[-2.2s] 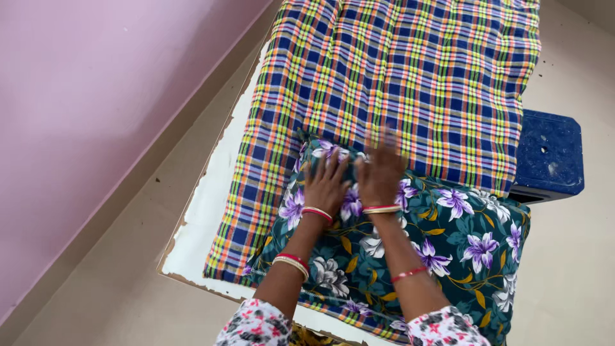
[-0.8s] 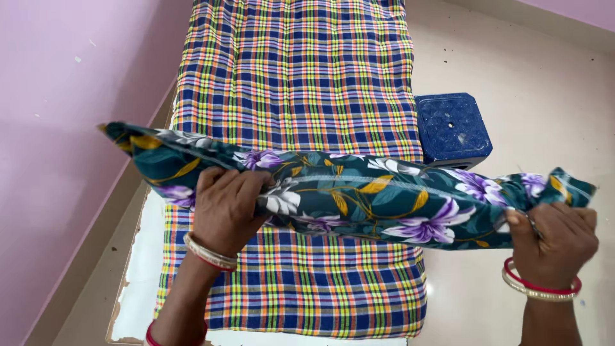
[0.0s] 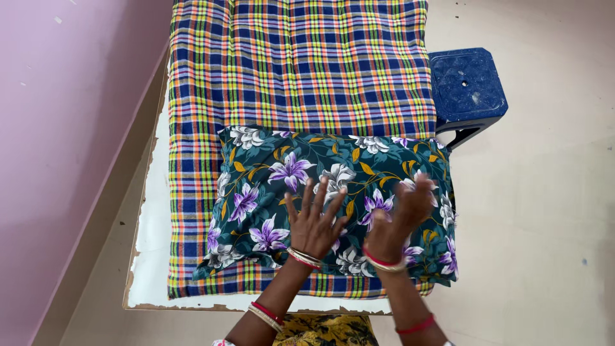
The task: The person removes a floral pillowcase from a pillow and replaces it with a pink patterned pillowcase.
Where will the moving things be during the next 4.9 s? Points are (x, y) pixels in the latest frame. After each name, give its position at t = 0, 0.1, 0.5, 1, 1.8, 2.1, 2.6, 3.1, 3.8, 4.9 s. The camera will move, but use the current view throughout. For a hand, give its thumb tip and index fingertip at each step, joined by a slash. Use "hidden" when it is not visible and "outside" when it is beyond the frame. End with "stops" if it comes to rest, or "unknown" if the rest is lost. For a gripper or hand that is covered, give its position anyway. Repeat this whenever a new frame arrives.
left hand: (340, 217)/(336, 189) (329, 229)/(325, 200) (334, 179)/(330, 151) (296, 154)/(277, 131) (317, 155)/(308, 130) (283, 153)/(270, 139) (313, 185)/(303, 161) (313, 219)/(299, 196) (311, 243)/(296, 223) (316, 219)/(307, 192)
right hand: (373, 211)/(391, 185) (344, 219)/(355, 194) (350, 161)/(366, 133) (389, 137)/(402, 111) (380, 141)/(393, 121) (352, 170)/(358, 151) (336, 188)/(341, 165) (351, 216)/(361, 193) (351, 243)/(354, 219) (359, 210)/(363, 186)

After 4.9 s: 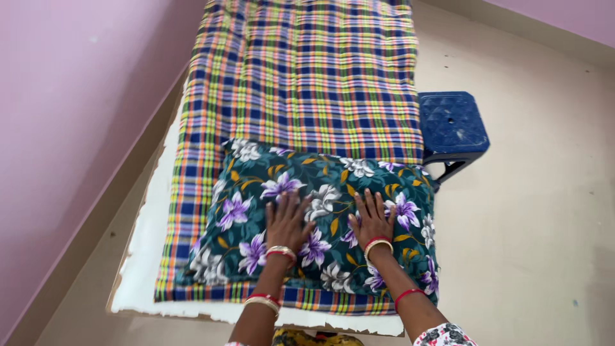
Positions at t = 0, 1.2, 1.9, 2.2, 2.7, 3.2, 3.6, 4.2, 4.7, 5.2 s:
pillow in green floral pillowcase: (317, 219) (332, 219) (330, 220) (326, 200) (326, 200) (326, 200) (349, 201) (380, 237) (445, 305) outside
left hand: (310, 220)/(303, 194) (264, 161)/(252, 155) (226, 249)/(225, 245) (302, 173)/(284, 146) (324, 170)/(311, 140) (296, 203)/(291, 176) (264, 223)/(256, 201) (250, 214)/(250, 210) (269, 228)/(272, 224) (375, 207)/(379, 202)
right hand: (351, 214)/(356, 192) (404, 179)/(409, 181) (379, 301)/(382, 297) (410, 185)/(438, 154) (362, 157)/(387, 134) (373, 216)/(391, 195) (382, 248)/(416, 238) (430, 247)/(432, 247) (471, 296)/(469, 298) outside

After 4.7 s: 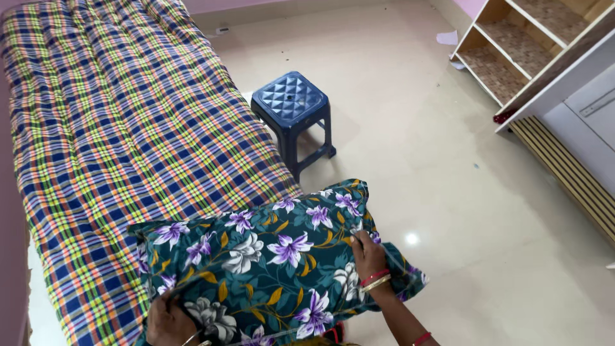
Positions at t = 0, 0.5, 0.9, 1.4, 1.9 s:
pillow in green floral pillowcase: (269, 269) (389, 200) (452, 121) (475, 32) outside
left hand: (171, 304)/(171, 298) (257, 222)/(257, 216) (340, 155)/(341, 149) (390, 72)/(390, 68) (401, 22)/(401, 19)
right hand: (354, 240)/(357, 242) (456, 225)/(455, 229) (506, 194)/(507, 199) (530, 147)/(530, 154) (530, 76)/(529, 85)

